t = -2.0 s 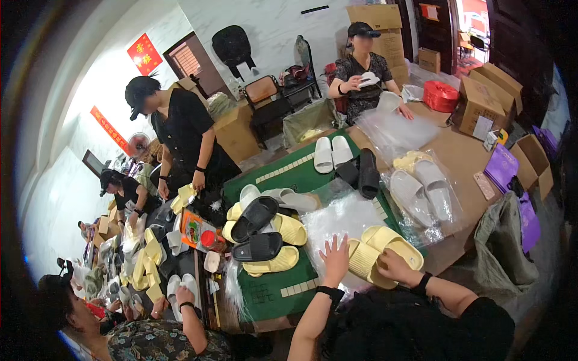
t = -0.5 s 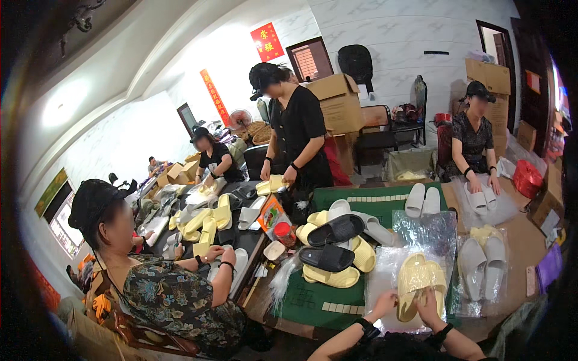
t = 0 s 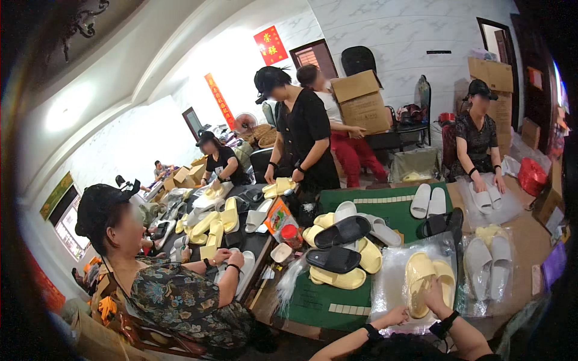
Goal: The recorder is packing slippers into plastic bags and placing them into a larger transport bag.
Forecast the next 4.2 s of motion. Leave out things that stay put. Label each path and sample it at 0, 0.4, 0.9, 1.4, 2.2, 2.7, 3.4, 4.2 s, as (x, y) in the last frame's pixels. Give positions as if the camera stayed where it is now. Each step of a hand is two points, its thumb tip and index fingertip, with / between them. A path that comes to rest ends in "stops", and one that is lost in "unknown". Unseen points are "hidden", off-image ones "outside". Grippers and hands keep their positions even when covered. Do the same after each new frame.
pair of yellow slippers: (428, 282) (415, 278) (416, 274) (414, 276) (449, 247) (475, 243) stops
clear plastic bag: (426, 271) (415, 276) (416, 274) (415, 279) (451, 249) (477, 251) stops
left hand: (408, 317)/(410, 315) (410, 300)/(414, 301) (411, 288)/(420, 286) (419, 305)/(430, 306) (396, 327)/(397, 324) (396, 326)/(402, 319) (400, 316)/(400, 313) (339, 262)/(323, 253)
right hand: (423, 287)/(433, 275) (422, 295)/(425, 279) (419, 310)/(429, 270) (440, 278)/(438, 273) (480, 239)/(481, 233) (475, 280)/(477, 272) (413, 327)/(410, 321) (411, 333)/(408, 327)

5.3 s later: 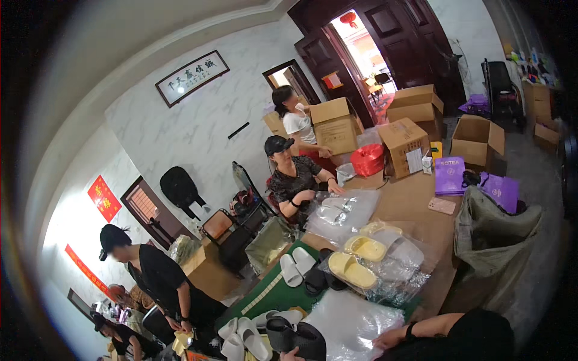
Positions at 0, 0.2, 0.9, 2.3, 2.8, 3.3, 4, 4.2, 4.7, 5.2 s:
pair of black slippers: (296, 339) (322, 333) (352, 331) (345, 325) (345, 326) (350, 325) (357, 322) (358, 318) (368, 318) (369, 317)
left hand: (299, 354)/(299, 349) (317, 344)/(317, 343) outside/(418, 355) unknown
right hand: (384, 347)/(381, 347) (382, 347)/(375, 347) (392, 344)/(387, 343) (361, 342)/(349, 334) (361, 339)/(349, 332) (366, 331)/(353, 319) (359, 321)/(351, 318) (357, 313)/(354, 311) (364, 314)/(360, 315) (371, 324)/(371, 312)

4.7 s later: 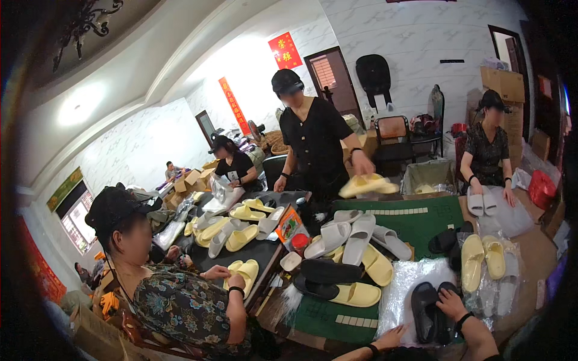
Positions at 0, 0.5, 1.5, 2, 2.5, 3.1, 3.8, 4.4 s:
pair of black slippers: (434, 311) (434, 311) (428, 306) (431, 308) (423, 347) (429, 343) (438, 314) (433, 289)
clear plastic bag: (418, 298) (418, 298) (418, 298) (418, 298) (427, 297) (431, 298) (446, 287) (444, 284)
left hand: (402, 342)/(407, 327) (405, 345)/(412, 332) (401, 340)/(408, 333) (399, 345)/(407, 334) (396, 339)/(408, 327) (411, 313)/(412, 310) (430, 322)/(440, 309) (435, 338)/(449, 330)
right hand: (441, 305)/(438, 302) (432, 318)/(441, 309) (419, 316)/(427, 306) (430, 313)/(431, 309) (442, 350)/(434, 350) (436, 345)/(433, 344) (432, 334)/(438, 324) (428, 301)/(434, 298)

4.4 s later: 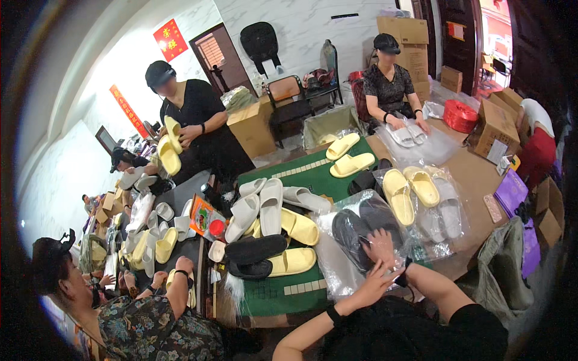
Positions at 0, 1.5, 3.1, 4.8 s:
pair of black slippers: (366, 232) (375, 249) (361, 255) (427, 223)
clear plastic bag: (364, 232) (371, 243) (362, 253) (430, 221)
pair of black slippers: (253, 256) (253, 256) (253, 256) (346, 228)
left hand: (389, 280)/(401, 268) (363, 281)/(357, 268) (305, 266)/(307, 269) (338, 260)/(336, 248)
right hand: (365, 246)/(370, 240) (402, 239)/(393, 247) (380, 250)/(370, 250) (478, 213)/(464, 216)

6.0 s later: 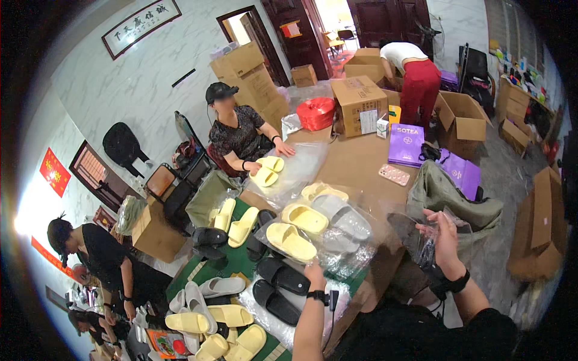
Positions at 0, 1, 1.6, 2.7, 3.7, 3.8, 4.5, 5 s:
pair of yellow slippers: (297, 231) (318, 264) (391, 183) (400, 202) (424, 225) (422, 229) (427, 224) hidden
clear plastic bag: (300, 235) (319, 258) (396, 179) (411, 201) (436, 228) (434, 231) (440, 224) hidden
bagged light grey slippers: (341, 226) (341, 226) (341, 226) (408, 225) (411, 244) (412, 247) (421, 244) (452, 232)
large green woven sack: (452, 206) (452, 206) (452, 206) (452, 206) (452, 206) (452, 206) (452, 206) (450, 218)
left hand: (317, 260)/(317, 259) (367, 285)/(355, 278) (356, 262)/(355, 267) (437, 228)/(434, 226) (428, 263)/(425, 250) (426, 265)/(424, 252) (428, 270)/(431, 258) (424, 266)/(433, 264)
right hand: (442, 213)/(432, 220) (329, 224)/(322, 219) (426, 155)/(422, 146) (451, 207)/(441, 200) (462, 249)/(461, 238) (461, 253)/(460, 240) (458, 242)/(453, 231) (477, 218)/(477, 212)

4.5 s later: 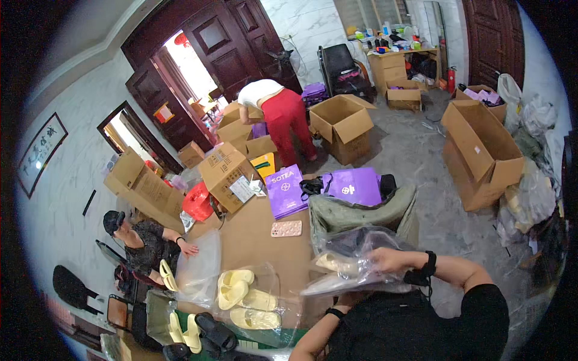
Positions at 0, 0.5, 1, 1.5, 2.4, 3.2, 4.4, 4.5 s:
bagged light grey slippers: (341, 282) (366, 253) (354, 260) (355, 267) hidden hidden hidden hidden
bagged pale yellow slippers bundle: (247, 300) (247, 300) (247, 300) (247, 300) (240, 303) (243, 304) (369, 260) (371, 261)
large green woven sack: (363, 226) (360, 236) (359, 238) (353, 242) (340, 229) (319, 244) (344, 239) (345, 239)
left hand: (369, 293)/(366, 279) (363, 291)/(373, 282) (366, 286)/(374, 279) (363, 287)/(367, 280) (364, 299)/(362, 292) (351, 295)/(352, 290) (356, 290)/(360, 283) (354, 286)/(360, 277)
right hand: (369, 272)/(357, 264) (387, 223)/(385, 217) (374, 247)/(372, 243) (364, 276)/(363, 273) (246, 312)/(244, 311) (270, 304)/(266, 305) (376, 262)/(371, 252) (375, 262)/(372, 253)

